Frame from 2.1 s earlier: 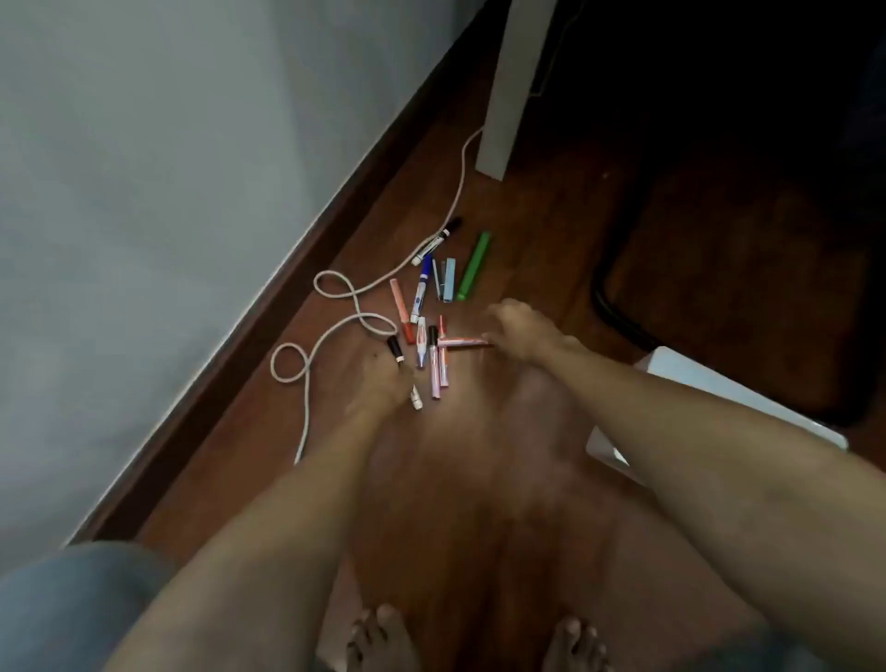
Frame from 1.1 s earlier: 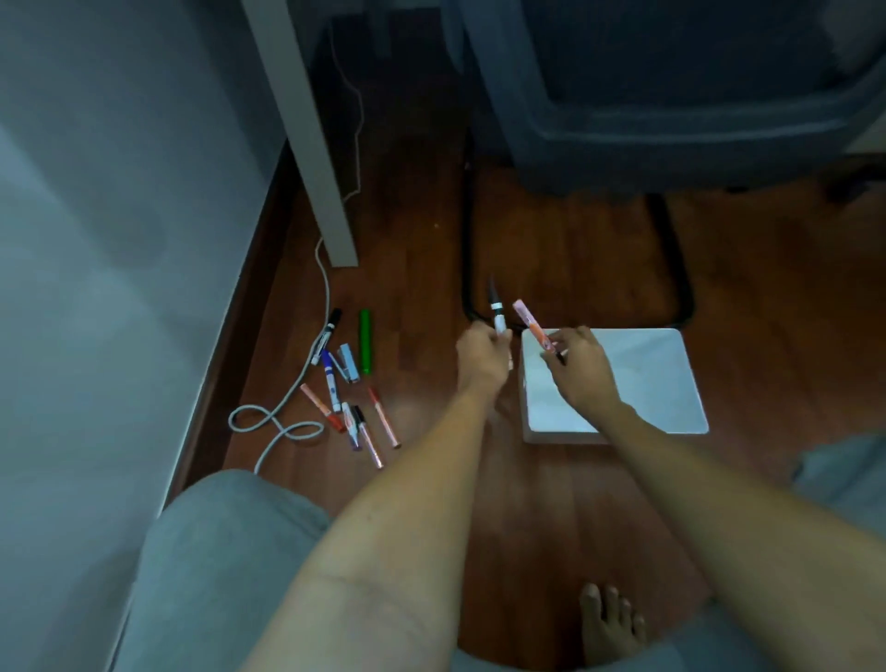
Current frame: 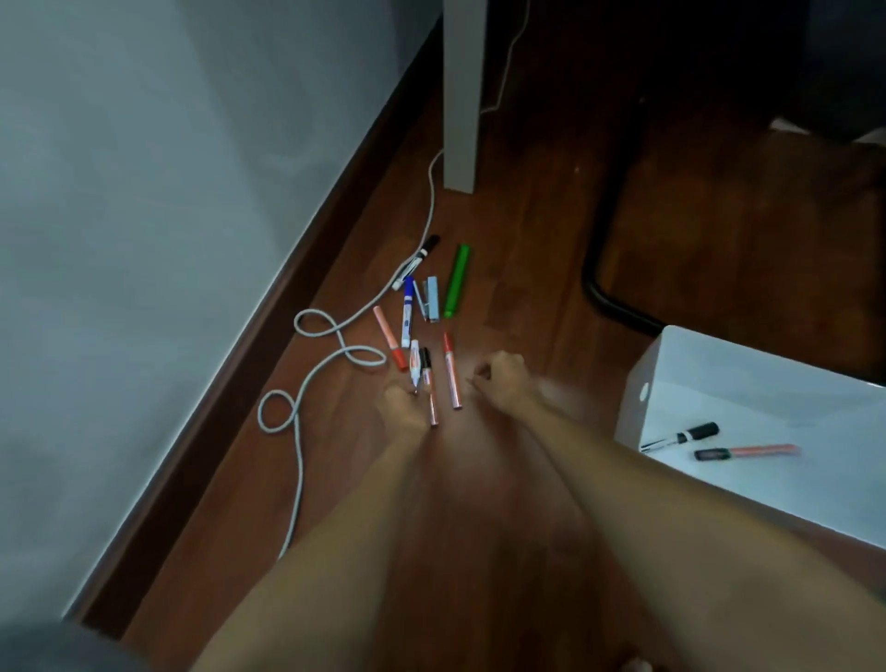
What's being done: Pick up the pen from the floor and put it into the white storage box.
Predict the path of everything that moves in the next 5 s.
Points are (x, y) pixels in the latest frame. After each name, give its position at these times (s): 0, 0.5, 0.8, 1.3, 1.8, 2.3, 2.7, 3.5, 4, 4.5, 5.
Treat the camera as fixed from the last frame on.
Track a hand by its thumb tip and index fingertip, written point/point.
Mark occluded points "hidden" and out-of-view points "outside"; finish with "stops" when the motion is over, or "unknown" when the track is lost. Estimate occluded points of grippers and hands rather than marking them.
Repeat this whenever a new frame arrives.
orange pen with black cap: (429, 387) (431, 379) (454, 343) (662, 293) (695, 400) hidden hidden hidden (664, 425) stops
orange pen with red cap: (451, 371) (454, 366) (490, 336) (682, 299) (709, 439) (739, 450) stops
orange marker with red cap: (389, 337) (389, 337) (389, 337) (389, 337) (389, 337) (389, 337) (383, 328) (403, 341) (563, 292) (700, 396) (736, 455)
small white correction pen: (414, 364) (414, 364) (414, 364) (414, 364) (414, 364) (414, 364) (414, 364) (454, 364) (599, 284) (756, 413) (718, 430)
left hand: (428, 379)/(425, 393) (440, 399)/(429, 405) (462, 365)/(459, 375) (653, 326)/(641, 330) (708, 376)/(680, 401) (511, 290)/(499, 310) (403, 341)/(404, 358) (417, 338)/(409, 348) (564, 292)/(553, 294) (682, 376)/(677, 380) (656, 326)/(658, 333)
right hand: (470, 378)/(477, 380) (458, 390)/(472, 385) (491, 362)/(501, 365) (677, 332)/(679, 351) (735, 398)/(742, 424) (573, 301)/(580, 313) (447, 343)/(461, 346) (447, 374)/(471, 373) (588, 294)/(598, 305) (737, 413)/(730, 432) (720, 354)/(712, 385)

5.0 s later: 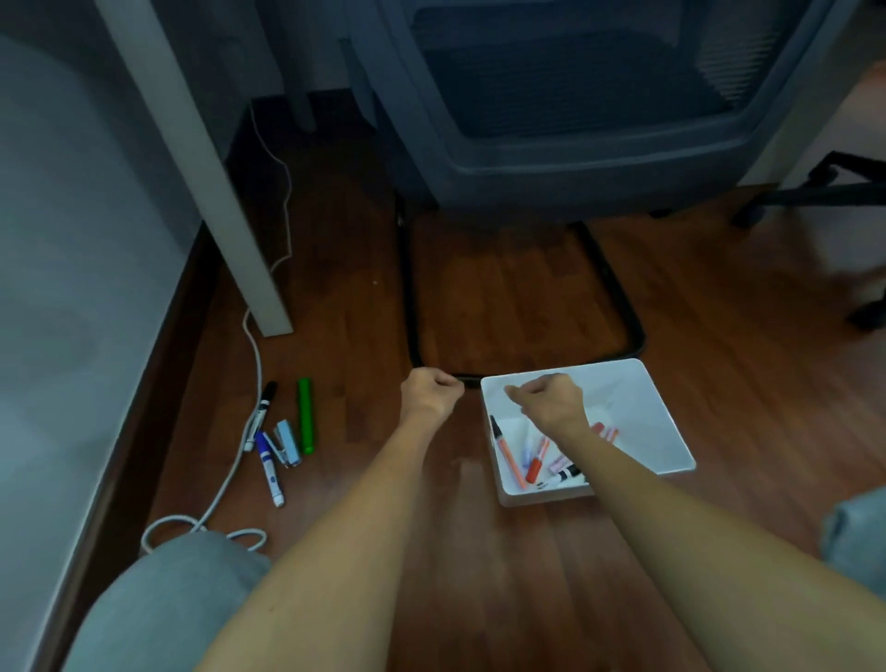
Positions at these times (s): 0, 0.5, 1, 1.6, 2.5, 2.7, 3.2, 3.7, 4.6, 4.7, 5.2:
white marker with blue cap: (269, 468) (266, 466) (264, 463) (268, 472) (495, 352) (551, 378) (520, 446) stops
long green plastic case: (306, 414) (306, 414) (297, 417) (330, 428) (518, 351) (571, 381) (576, 428) (539, 444) stops
white marker with black cap: (259, 414) (259, 414) (259, 414) (259, 414) (259, 414) (259, 414) (259, 414) (259, 414) (256, 416) (260, 414) (312, 391)
light blue stapler: (284, 443) (284, 443) (284, 443) (284, 443) (284, 443) (284, 443) (284, 443) (281, 444) (275, 444) (280, 433) (340, 393)
left hand: (459, 383)/(462, 388) (276, 418)/(279, 423) (278, 463)/(270, 483) (280, 484)/(284, 488) (502, 365)/(495, 367) (554, 392)/(546, 391) (518, 372)/(514, 384) (312, 401)/(307, 412) (259, 441)/(255, 439) (264, 441)/(255, 443) (318, 423)/(311, 429)
right hand: (509, 383)/(518, 407) (338, 389)/(345, 397) (295, 428)/(315, 422) (329, 445)/(349, 435) (521, 366)/(526, 374) (568, 395)/(571, 407) (563, 361)/(587, 399) (381, 378)/(391, 398) (259, 456)/(293, 445) (267, 448)/(296, 437) (335, 408)/(357, 394)

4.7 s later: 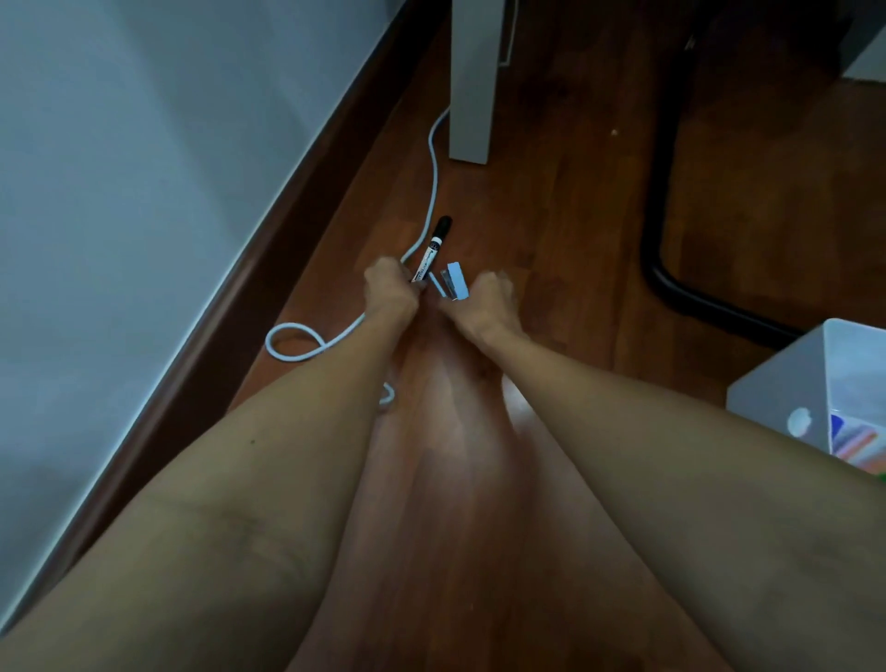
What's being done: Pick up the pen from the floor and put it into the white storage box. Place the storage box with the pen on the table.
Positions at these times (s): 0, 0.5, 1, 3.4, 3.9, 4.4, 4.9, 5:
white marker with black cap: (432, 251) (508, 245) (756, 239) hidden hidden hidden hidden hidden
light blue stapler: (451, 284) (547, 262) (803, 272) hidden hidden hidden hidden hidden
left hand: (425, 286)/(413, 285) (512, 290)/(495, 295) (861, 298)/(804, 295) unknown
right hand: (432, 295)/(464, 298) (551, 277)/(583, 270) outside unknown

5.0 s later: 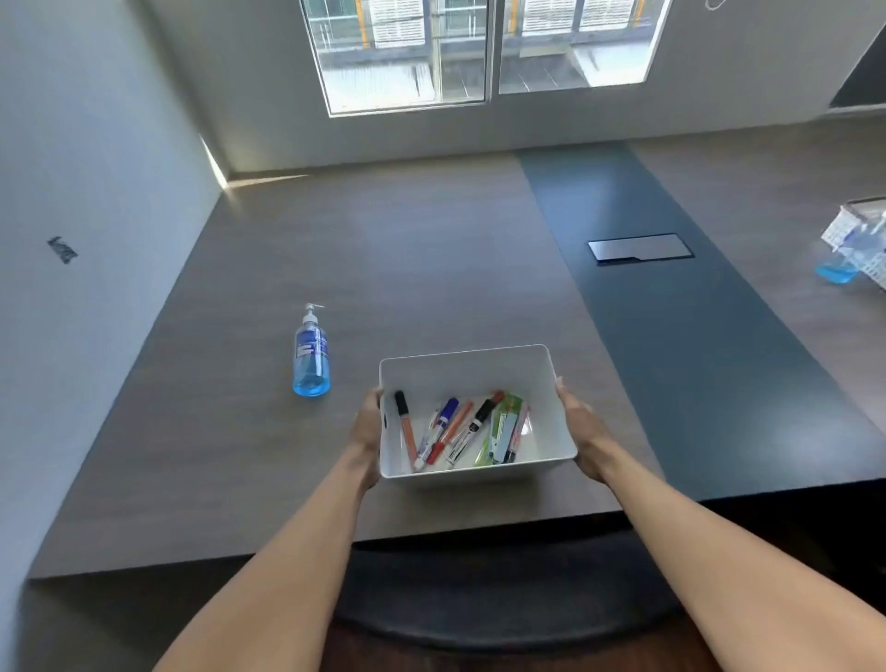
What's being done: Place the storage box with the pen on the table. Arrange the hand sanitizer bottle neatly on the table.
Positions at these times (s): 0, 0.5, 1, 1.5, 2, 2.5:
white storage box: (475, 414) (454, 345) (450, 313) stops
blue hand sanitizer pump bottle: (310, 359) (310, 359) (310, 359) (310, 359) (316, 356) (316, 327)
left hand: (393, 389)/(421, 405) (386, 319)/(410, 332) (384, 287)/(398, 299) (271, 290)/(275, 291) (306, 355)/(297, 355) (315, 341)/(297, 323)
right hand: (554, 383)/(533, 406) (522, 311)/(508, 334) (514, 276)/(509, 292) (346, 259)/(343, 264) (307, 357)/(314, 359) (321, 354)/(329, 324)

